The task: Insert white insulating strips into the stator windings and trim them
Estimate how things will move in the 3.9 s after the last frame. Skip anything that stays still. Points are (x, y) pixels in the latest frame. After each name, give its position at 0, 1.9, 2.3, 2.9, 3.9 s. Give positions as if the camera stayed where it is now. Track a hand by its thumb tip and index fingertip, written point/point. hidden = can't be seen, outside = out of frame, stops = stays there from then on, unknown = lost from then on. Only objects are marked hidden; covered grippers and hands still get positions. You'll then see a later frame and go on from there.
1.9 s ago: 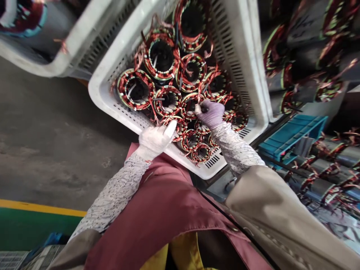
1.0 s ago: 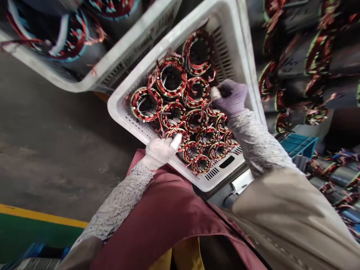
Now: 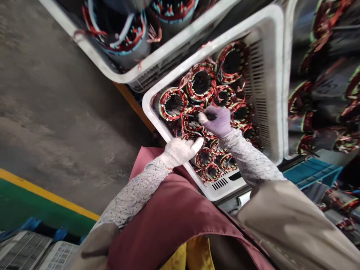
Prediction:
black marker pen: (200, 122) (236, 69) (290, 90) (239, 269) (261, 232)
copper-wound stator: hidden hidden hidden outside (252, 227)
left hand: (194, 146)/(200, 138) (194, 144)/(200, 139) (193, 145)/(196, 136) (226, 267)/(236, 245) (246, 226)/(248, 214)
right hand: (198, 114)/(201, 118) (238, 55)/(242, 59) (321, 72)/(308, 89) outside (259, 234)/(258, 228)

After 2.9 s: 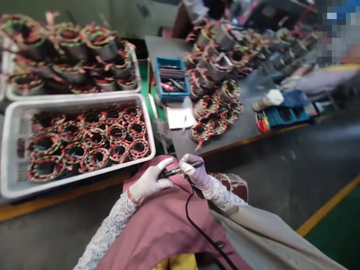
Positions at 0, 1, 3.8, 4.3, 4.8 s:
black marker pen: (179, 170) (252, 109) hidden hidden hidden
copper-wound stator: (200, 133) (208, 128) hidden hidden hidden
copper-wound stator: (217, 125) (217, 125) hidden (141, 126) (141, 126)
copper-wound stator: (228, 116) (228, 116) hidden (136, 105) (136, 105)
left hand: (173, 183)/(173, 159) (215, 130)/(200, 126) unknown
right hand: (178, 163)/(180, 167) (250, 114)/(245, 112) unknown

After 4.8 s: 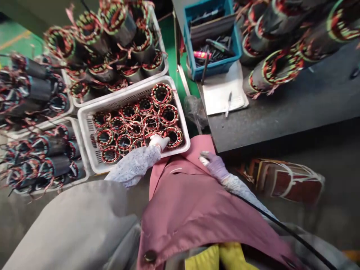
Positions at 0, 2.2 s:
right hand: (200, 157)/(198, 153) (275, 120)/(271, 115)

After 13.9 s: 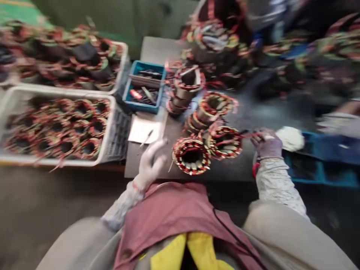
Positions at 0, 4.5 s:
left hand: (178, 154)/(180, 143) outside
right hand: (286, 132)/(273, 126) (22, 129)/(29, 121)

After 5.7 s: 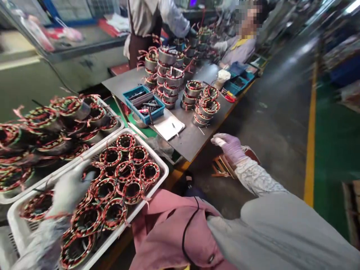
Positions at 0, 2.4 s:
right hand: (214, 138)/(213, 138) (169, 190)/(169, 189)

